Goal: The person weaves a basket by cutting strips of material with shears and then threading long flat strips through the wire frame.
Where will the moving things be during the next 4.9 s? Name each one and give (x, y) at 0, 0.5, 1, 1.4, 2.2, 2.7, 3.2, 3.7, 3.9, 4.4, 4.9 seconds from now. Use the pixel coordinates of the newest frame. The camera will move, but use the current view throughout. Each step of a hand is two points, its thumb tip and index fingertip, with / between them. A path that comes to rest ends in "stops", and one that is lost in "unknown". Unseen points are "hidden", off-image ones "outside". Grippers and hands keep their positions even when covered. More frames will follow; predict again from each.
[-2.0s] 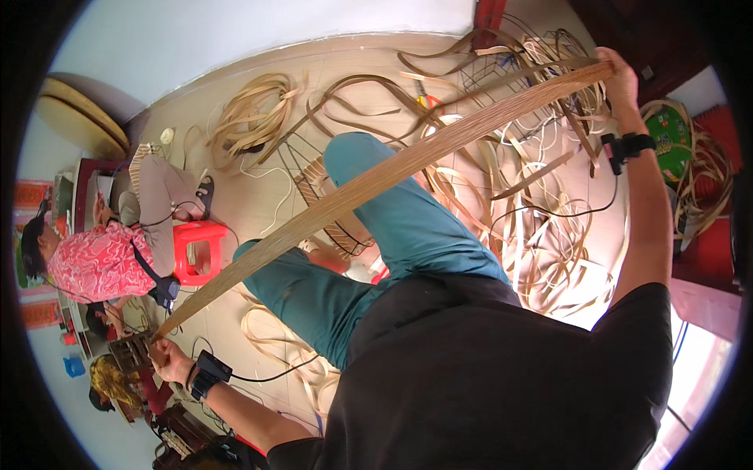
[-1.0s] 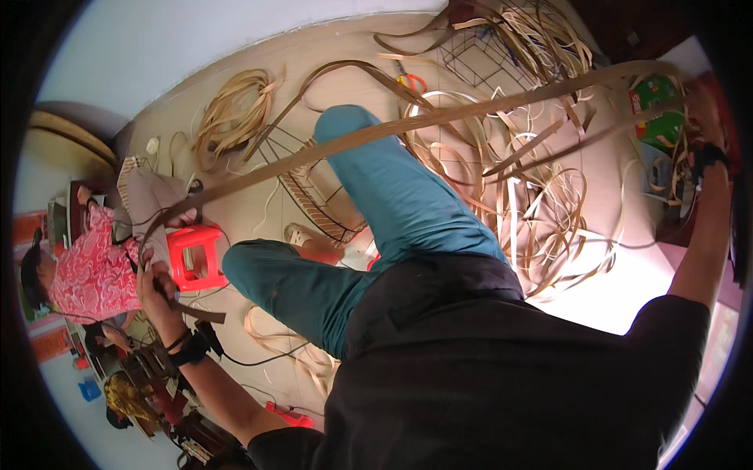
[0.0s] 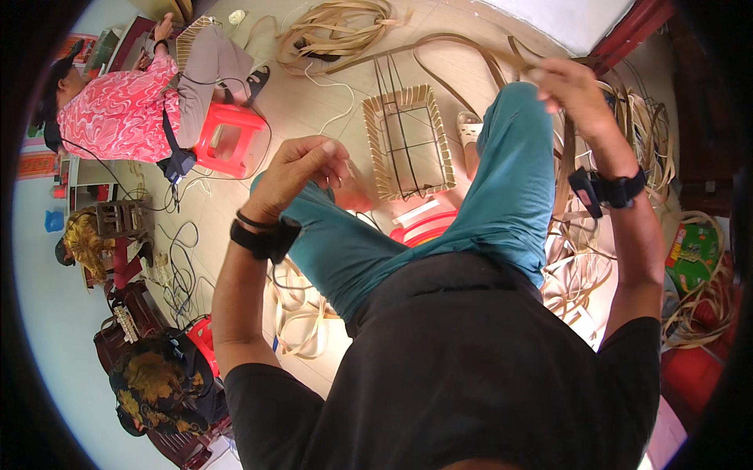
long flat brown weaving strip: (567, 141) (525, 91) (470, 153) (423, 195) (421, 214) (421, 214) (430, 203) (429, 216) (431, 216) (431, 217) (451, 225)
partly woven wire-frame basket: (407, 143) (413, 139) (425, 169) (439, 222) (420, 188) (419, 197) (425, 201) (425, 196) (424, 203) stops
left hand: (344, 163)/(354, 165) (386, 124)/(397, 132) (364, 47)/(389, 29) outside (298, 142)/(369, 145) (360, 249)/(364, 238) (379, 257)/(377, 255) (380, 248)/(368, 250) (379, 250)/(372, 253) (375, 249)/(376, 231) (423, 237)/(414, 214)
right hand: (537, 70)/(533, 76) (541, 120)/(533, 98) (502, 153)/(481, 135) (494, 179)/(469, 177) (484, 201)/(454, 202) (478, 203)/(467, 197) (474, 210)/(470, 200) (496, 214)/(485, 209) (490, 227)/(474, 215) (485, 228)/(460, 213) (488, 247)/(463, 227)

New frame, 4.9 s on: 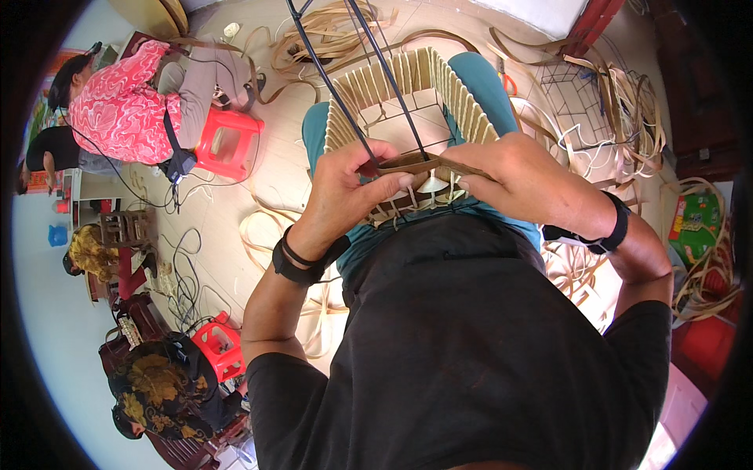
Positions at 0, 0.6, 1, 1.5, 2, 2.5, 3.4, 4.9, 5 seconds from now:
long flat brown weaving strip: (433, 163) (443, 151) (429, 144) (436, 149) (435, 152) (438, 154) (456, 161) (427, 244) (427, 244)
partly woven wire-frame basket: (407, 134) (408, 133) (408, 129) (410, 127) (411, 130) (413, 133) (400, 135) (393, 138) (392, 138)
left hand: (408, 179)/(398, 160) (405, 169)/(398, 159) (396, 169)/(393, 158) (406, 170)/(403, 160) (386, 168)/(392, 159) (406, 163)/(408, 156) (418, 168)/(409, 156) (386, 189)/(380, 172) (383, 191)/(377, 175)
right hand: (473, 181)/(445, 162) (489, 161)/(477, 143) (461, 139)/(446, 132) (475, 147)/(458, 136) (478, 153)/(468, 144) (481, 164)/(470, 155) (501, 197)/(477, 160) (418, 171)/(432, 163) (418, 171)/(432, 163)

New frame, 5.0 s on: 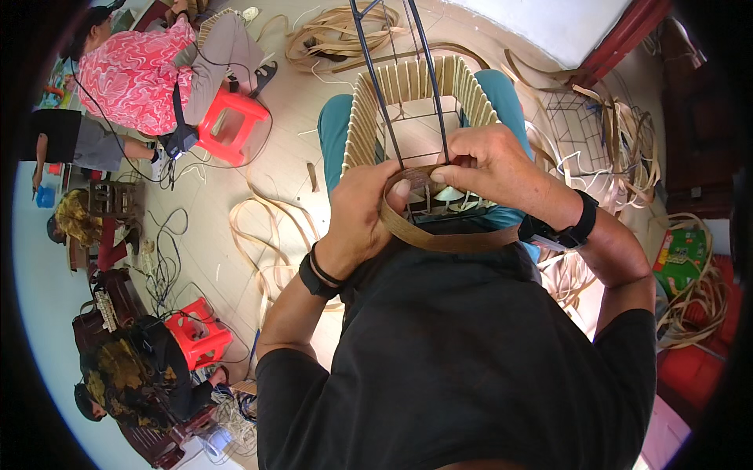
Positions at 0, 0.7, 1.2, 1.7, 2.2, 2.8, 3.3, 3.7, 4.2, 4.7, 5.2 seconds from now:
long flat brown weaving strip: (441, 242) (446, 194) (405, 235) (392, 196) (447, 151) (446, 158) (435, 158) (417, 120) (369, 118) (283, 161) (352, 158)
left hand: (406, 185)/(401, 169) (416, 150)/(396, 122) (376, 183)/(378, 164) (402, 155)/(409, 137) (415, 119)/(387, 59) (405, 146)/(437, 120) (369, 158)/(387, 146) (367, 99)/(378, 93) (304, 124)/(304, 115) (190, 147)/(190, 131) (228, 192)/(213, 184)

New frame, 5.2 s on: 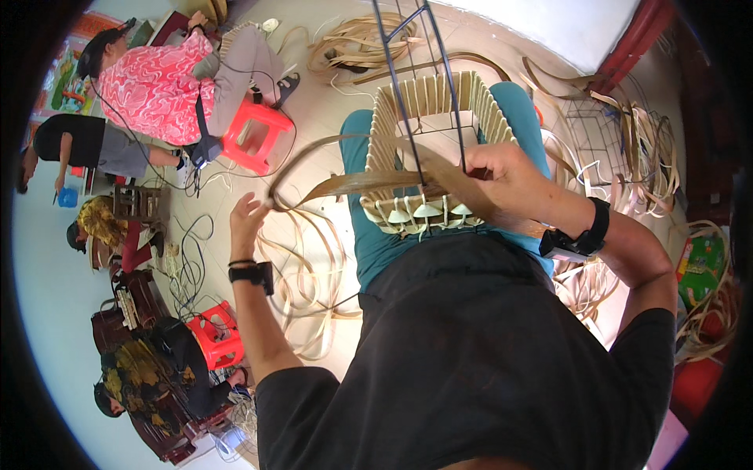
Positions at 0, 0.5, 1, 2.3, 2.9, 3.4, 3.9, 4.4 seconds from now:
long flat brown weaving strip: (365, 181) (452, 198) (336, 154) (388, 181) (381, 179) (400, 181) (434, 178) (433, 176)
left hand: (249, 207)/(234, 198) (398, 168)/(418, 149) (196, 245)/(195, 243) (283, 172)/(274, 140) (191, 271)/(189, 283) (335, 204)/(332, 187) (404, 176)/(404, 172) (408, 171)/(419, 153)

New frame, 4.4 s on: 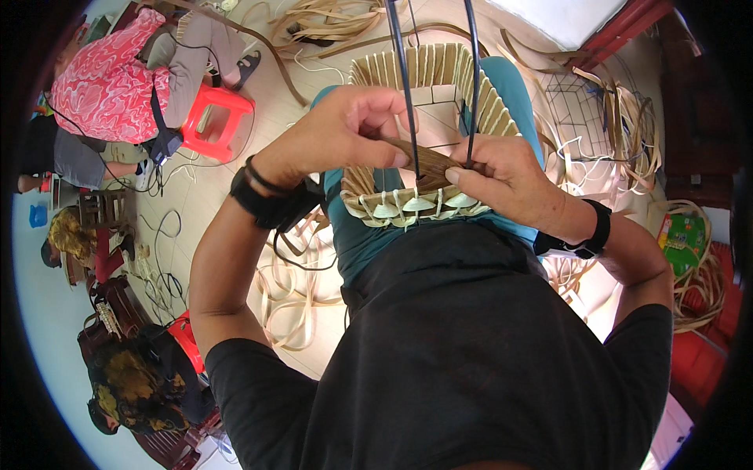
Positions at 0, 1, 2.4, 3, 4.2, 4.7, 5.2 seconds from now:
long flat brown weaving strip: (431, 162) (426, 175) (488, 195) (467, 133) (434, 123) (466, 99) (468, 121)
partly woven wire-frame basket: (426, 132) (441, 134) (448, 127) (447, 132) (467, 129) (465, 134) (458, 140)
left hand: (403, 158)/(415, 137) (388, 189)/(376, 184) (445, 162)/(436, 157) (422, 151)/(421, 141) (427, 142)/(425, 89) (424, 155)/(451, 147) (428, 151)/(462, 142)
right hand: (454, 177)/(461, 171) (450, 183)/(455, 172) (477, 157)/(457, 134) (512, 101)/(481, 30) (456, 101)/(432, 71) (505, 73)/(482, 51) (504, 90)/(485, 61)

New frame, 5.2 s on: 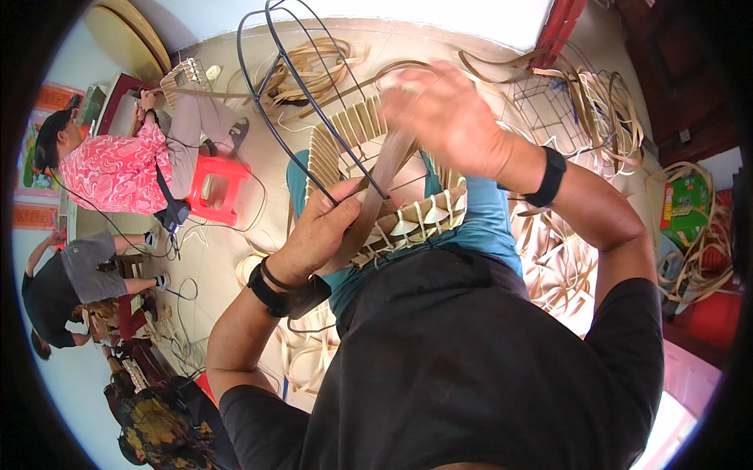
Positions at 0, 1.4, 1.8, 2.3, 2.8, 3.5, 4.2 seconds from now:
long flat brown weaving strip: (388, 164) (415, 142) (414, 186) (384, 147) (369, 199) (419, 153) (390, 179)
partly woven wire-frame basket: (384, 182) (386, 173) (391, 174) (397, 173) (401, 174) (382, 174) (372, 178)
left hand: (358, 198)/(390, 182) (366, 191)/(390, 188) (356, 196)/(381, 187) (354, 192)/(379, 187) (356, 189)/(379, 187) (369, 190)/(396, 194) (356, 182)/(398, 188)
right hand: (418, 126)/(391, 108) (527, 99)/(525, 65) (445, 146)/(414, 131) (417, 182)/(395, 156) (401, 193)/(399, 177) (500, 118)/(485, 88) (484, 125)/(493, 121)

